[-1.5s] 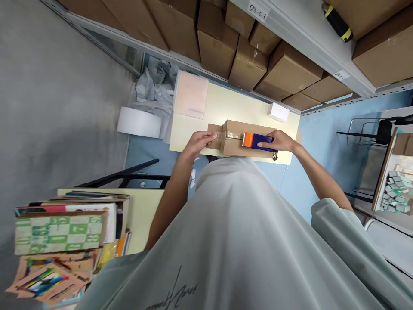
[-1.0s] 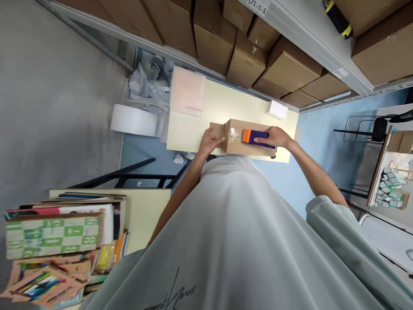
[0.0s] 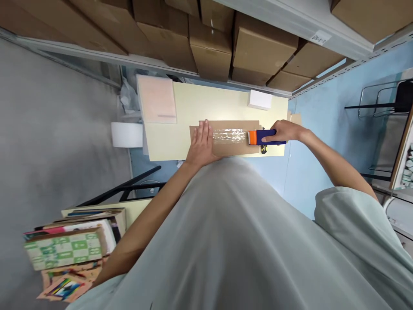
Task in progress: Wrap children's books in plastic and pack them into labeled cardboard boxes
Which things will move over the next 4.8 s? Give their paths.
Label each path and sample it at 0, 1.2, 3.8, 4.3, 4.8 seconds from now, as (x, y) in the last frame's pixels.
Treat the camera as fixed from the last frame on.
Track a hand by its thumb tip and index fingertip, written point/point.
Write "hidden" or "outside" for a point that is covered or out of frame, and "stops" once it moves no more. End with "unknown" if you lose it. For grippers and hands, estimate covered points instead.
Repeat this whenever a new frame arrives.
brown cardboard box: (227, 139) (231, 137) (221, 140) (220, 132) (222, 132)
orange and blue tape dispenser: (264, 137) (280, 133) (277, 122) stops
left hand: (227, 154)/(212, 125) (235, 149)/(215, 125) (199, 138)/(195, 129) (203, 151)/(195, 135) (201, 126)/(194, 119)
right hand: (261, 143)/(275, 142) (278, 138)/(285, 138) (249, 136)/(244, 128) (242, 150)/(243, 143) (245, 130)/(246, 127)

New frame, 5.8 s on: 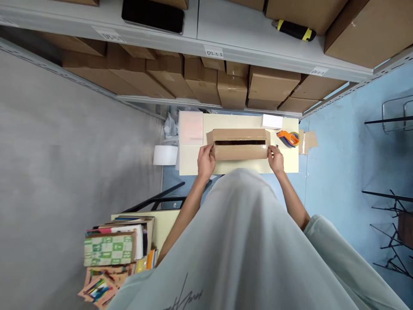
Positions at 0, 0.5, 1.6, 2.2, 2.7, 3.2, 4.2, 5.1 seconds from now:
pink plastic-wrapped book: (192, 127) (192, 127) (192, 127) (192, 127) (189, 127) (168, 119) (247, 143) (252, 140)
right hand: (269, 149)/(266, 148) (258, 151)/(266, 140) (267, 124)/(265, 136) (197, 124)/(198, 124) (189, 133)/(195, 129) (171, 126)/(173, 124) (246, 152)/(252, 143) (260, 148)/(256, 148)

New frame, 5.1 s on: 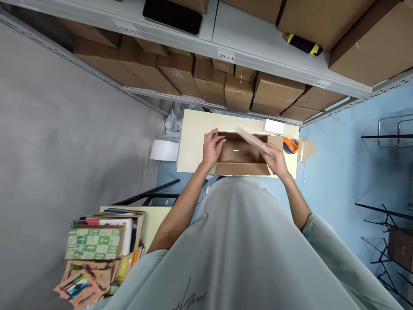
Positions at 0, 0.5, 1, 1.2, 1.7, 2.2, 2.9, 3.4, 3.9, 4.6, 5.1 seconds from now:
pink plastic-wrapped book: (254, 142) (246, 150) (242, 147) (240, 152) (240, 151) (240, 151) (240, 151) (240, 151) (240, 151) hidden hidden
left hand: (224, 140)/(225, 138) (225, 141)/(223, 142) (223, 141)/(221, 143) (224, 141)/(221, 143) (226, 146)/(220, 147) (221, 149)/(222, 149) (200, 154)/(201, 153) (203, 151)/(206, 141) (224, 163)/(219, 144) (222, 144)/(221, 133) (221, 147)/(218, 136)
right hand: (262, 151)/(257, 150) (252, 153)/(245, 150) (240, 150)/(237, 148) (239, 159)/(238, 153) (256, 156)/(255, 151) (282, 155)/(283, 150) (273, 155)/(275, 150) (266, 141)/(274, 130) (258, 128)/(263, 126) (257, 149)/(260, 140) (280, 147)/(283, 143)

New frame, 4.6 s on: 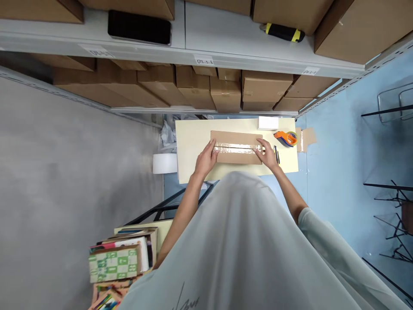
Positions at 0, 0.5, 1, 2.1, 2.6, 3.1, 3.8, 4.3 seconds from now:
brown cardboard box: (237, 148) (236, 149) (237, 147) (230, 154) stops
orange and blue tape dispenser: (286, 139) (291, 136) (287, 136) (220, 160) (223, 159) (224, 158) (215, 160) (228, 154)
left hand: (218, 150)/(216, 139) (218, 153)/(213, 142) (220, 151)/(213, 142) (214, 159)/(211, 149) (215, 155)/(222, 155) (219, 154)/(221, 155) (199, 154)/(201, 154) (193, 152)/(196, 153)
right hand: (254, 149)/(256, 139) (278, 142)/(281, 138) (281, 138)/(284, 137) (229, 164)/(241, 160) (231, 163)/(242, 158) (232, 162)/(242, 157) (225, 163)/(244, 160) (234, 159)/(252, 156)

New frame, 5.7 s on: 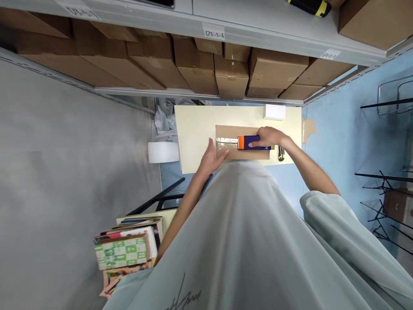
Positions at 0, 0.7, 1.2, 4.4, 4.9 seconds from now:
brown cardboard box: (242, 142) (246, 142) (247, 140) (242, 129) (239, 133)
orange and blue tape dispenser: (254, 143) (281, 141) (300, 141) (292, 134) (292, 134)
left hand: (231, 152)/(220, 136) (249, 158)/(232, 130) (250, 157)/(232, 129) (229, 147)/(220, 134) (223, 142)/(217, 137)
right hand: (246, 149)/(259, 145) (278, 146)/(285, 143) (298, 145)/(302, 145) (265, 141)/(262, 132) (257, 147)/(257, 143)

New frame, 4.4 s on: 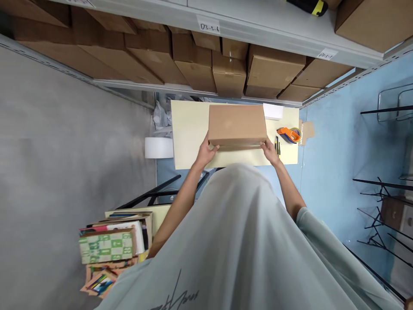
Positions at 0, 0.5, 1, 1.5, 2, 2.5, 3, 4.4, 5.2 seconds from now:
right hand: (259, 139)/(257, 131) (252, 146)/(252, 141) (256, 137)/(253, 130) (260, 142)/(258, 142) (260, 131)/(259, 125) (259, 146)/(261, 144) (275, 124)/(275, 124) (261, 119)/(263, 106) (260, 113)/(271, 99)

